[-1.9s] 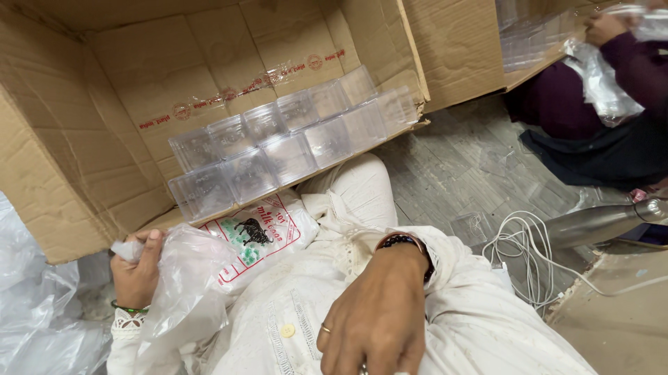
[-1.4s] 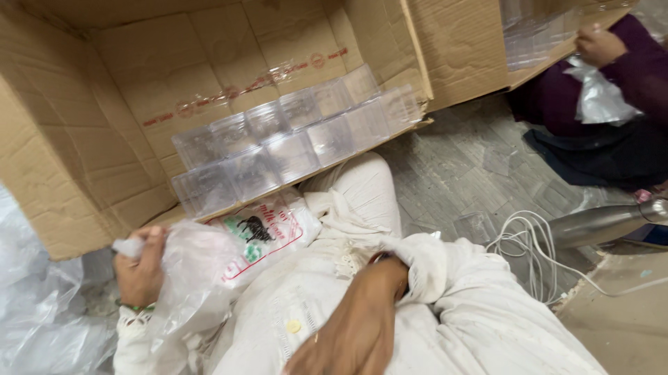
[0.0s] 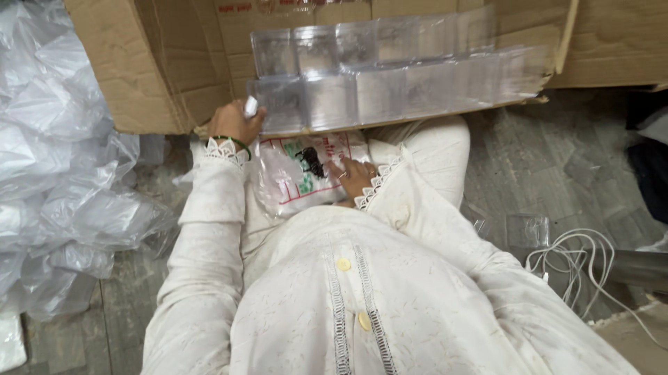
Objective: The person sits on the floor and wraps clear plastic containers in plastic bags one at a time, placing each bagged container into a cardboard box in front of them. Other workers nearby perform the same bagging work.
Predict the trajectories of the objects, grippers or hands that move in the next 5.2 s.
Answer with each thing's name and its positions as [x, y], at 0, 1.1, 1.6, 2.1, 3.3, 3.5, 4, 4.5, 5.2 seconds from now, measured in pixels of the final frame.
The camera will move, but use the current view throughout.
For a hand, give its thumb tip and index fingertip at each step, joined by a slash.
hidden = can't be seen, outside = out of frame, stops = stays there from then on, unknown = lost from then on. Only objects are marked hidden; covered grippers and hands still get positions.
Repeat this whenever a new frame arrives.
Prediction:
bunch of clear plastic bags: [273, 172] [269, 215] [305, 211] [308, 217] [297, 229] [298, 226] [273, 213] [275, 211] [261, 159]
clear plastic container: [278, 104] [322, 158] [325, 157] [322, 158] [304, 172] [300, 166] [277, 87] [278, 103] [270, 99]
clear plastic bag: hidden hidden hidden hidden hidden hidden hidden [279, 199] [268, 113]
left hand: [262, 111]/[247, 111] [265, 185]/[255, 150] [314, 181]/[301, 125] [326, 183]/[305, 125] [311, 201]/[290, 143] [309, 194]/[286, 143] [225, 154]/[243, 137] [228, 141]/[244, 117] [243, 73]/[236, 73]
right hand: [333, 209]/[330, 164] [319, 192]/[332, 123] [327, 191]/[339, 121] [327, 199]/[338, 132] [326, 205]/[321, 154] [311, 204]/[311, 157] [281, 122]/[261, 79] [282, 173]/[274, 165] [301, 89]/[302, 86]

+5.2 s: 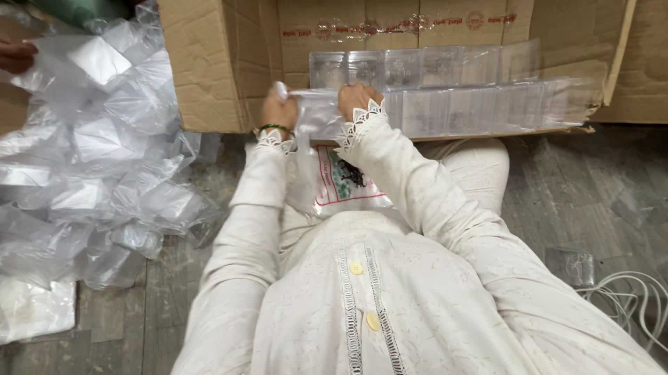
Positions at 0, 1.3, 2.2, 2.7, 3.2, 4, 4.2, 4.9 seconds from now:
bunch of clear plastic bags: [303, 167] hidden [313, 182] [336, 185] [337, 192] [352, 166] [343, 176] [283, 241]
clear plastic container: [318, 112] [113, 126] hidden hidden hidden hidden hidden hidden
clear plastic container: hidden hidden [376, 114] [376, 114] [376, 114] [364, 115] [349, 137] [286, 171]
clear plastic bag: [315, 125] [116, 130] hidden hidden hidden hidden hidden hidden
clear plastic bag: hidden hidden hidden hidden [341, 182] [363, 134] [350, 152] [288, 177]
left hand: [298, 88]/[291, 88] [106, 122]/[120, 151] [291, 132]/[297, 137] [332, 141]/[319, 154] [341, 152]/[337, 153] [350, 85]/[340, 96] [316, 114]/[321, 133] [254, 173]/[265, 184]
right hand: [348, 106]/[348, 104] [323, 174]/[327, 175] [331, 156]/[333, 141] [351, 156]/[354, 143] [358, 151]/[355, 154] [393, 99]/[393, 99] [374, 119]/[375, 120] [287, 179]/[292, 178]

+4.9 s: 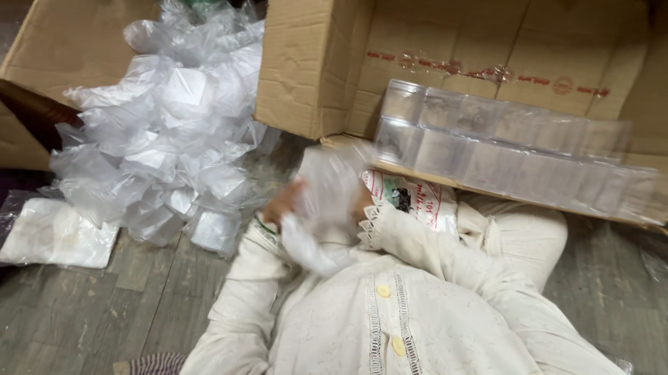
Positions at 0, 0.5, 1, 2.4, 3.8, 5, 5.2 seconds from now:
bunch of clear plastic bags: [308, 248] [265, 127] [363, 177] [385, 218] [305, 166] [398, 233] [425, 218]
clear plastic container: [332, 182] [225, 55] hidden hidden hidden hidden hidden
clear plastic container: hidden hidden [441, 152] [400, 193] [223, 90] hidden hidden
clear plastic bag: [330, 187] [226, 58] hidden hidden hidden hidden hidden
clear plastic bag: hidden hidden [377, 170] [405, 202] [223, 90] hidden hidden
clear plastic bag: hidden hidden hidden hidden hidden [407, 231] [440, 211]
left hand: [300, 176]/[306, 188] [224, 54]/[223, 73] [360, 147]/[360, 132] [375, 161]/[379, 171] [280, 119]/[297, 117] [399, 184]/[396, 199] [440, 171]/[444, 174]
right hand: [331, 191]/[335, 190] [377, 195]/[378, 196] [379, 153]/[377, 145] [432, 190]/[430, 194] [372, 181]/[376, 166] [453, 207]/[450, 205] [507, 197]/[509, 186]

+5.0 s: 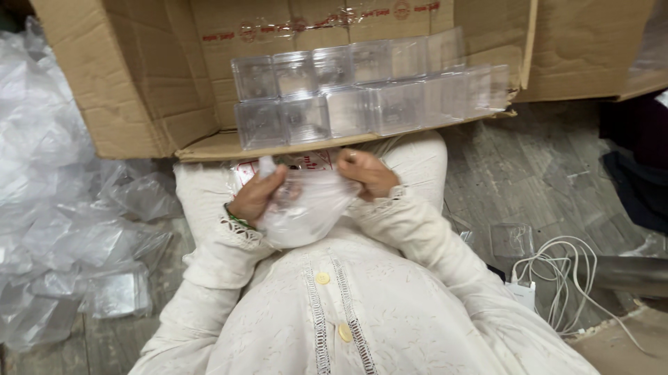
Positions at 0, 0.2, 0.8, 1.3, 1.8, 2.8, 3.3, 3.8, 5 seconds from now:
bunch of clear plastic bags: [303, 208] [328, 182] [322, 202] [318, 216] [164, 251] [255, 182] [292, 195] [309, 193] [368, 209]
clear plastic container: [351, 111] [351, 111] [337, 152] [326, 183] [129, 199] hidden hidden hidden hidden
clear plastic container: hidden hidden hidden hidden hidden hidden [392, 109] [392, 109] [411, 178]
clear plastic bag: [311, 203] [338, 170] [331, 181] [325, 190] [125, 201] hidden hidden hidden hidden
clear plastic bag: hidden hidden hidden hidden hidden hidden [295, 184] [317, 188] [396, 187]
left hand: [282, 162]/[287, 177] [320, 133]/[326, 134] unknown
right hand: [343, 163]/[341, 161] [389, 132]/[388, 121] unknown

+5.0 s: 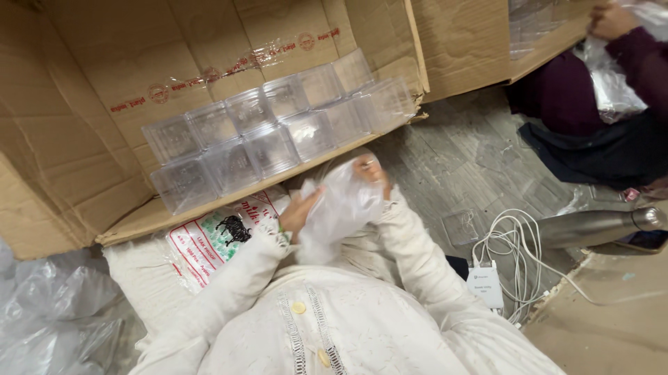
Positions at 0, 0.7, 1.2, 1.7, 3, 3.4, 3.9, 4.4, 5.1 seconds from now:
bunch of clear plastic bags: [322, 234] outside [18, 329] [222, 238] [277, 205] [269, 224] [230, 277] [82, 336] [193, 259]
clear plastic container: hidden hidden hidden [262, 152] [263, 155] [262, 187] [161, 203] outside hidden
clear plastic bag: hidden hidden hidden [222, 226] [273, 175] [269, 198] [171, 203] [1, 300] hidden
left hand: [322, 194]/[331, 194] outside outside [206, 205]/[207, 195] [235, 137]/[237, 137] [238, 166]/[244, 165] [161, 235]/[186, 237] outside [177, 224]/[183, 218]
right hand: [351, 175]/[351, 174] [329, 136]/[351, 92] [249, 174]/[267, 128] [233, 203]/[228, 194] [288, 129]/[293, 136] [292, 161]/[288, 167] [222, 215]/[231, 216] [240, 206]/[249, 203] [210, 218]/[206, 211]

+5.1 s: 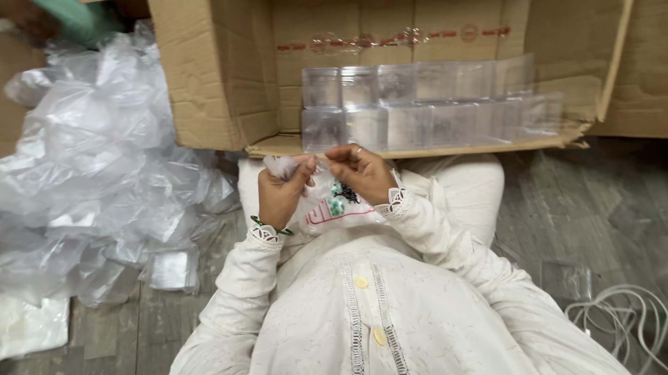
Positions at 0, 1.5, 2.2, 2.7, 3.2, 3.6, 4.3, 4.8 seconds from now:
bunch of clear plastic bags: [308, 198] [304, 174] [283, 265] [235, 235] [256, 220] [292, 201] [319, 204] [323, 213]
clear plastic container: [324, 129] [318, 131] [300, 230] [184, 176] [158, 215] hidden hidden hidden
clear plastic bag: [316, 187] [313, 147] [297, 233] [182, 177] [157, 212] hidden hidden hidden
left hand: [310, 163]/[312, 160] [301, 102]/[305, 120] [282, 229]/[289, 220] [179, 171]/[196, 193] [207, 171]/[221, 160] [243, 146]/[260, 141] [318, 159]/[316, 162] [320, 162]/[320, 168]
right hand: [334, 169]/[331, 161] [341, 114]/[342, 115] [295, 188]/[300, 183] [297, 197]/[295, 186] [271, 208]/[268, 178] [303, 190]/[306, 171] [337, 155]/[336, 155] [346, 154]/[344, 162]

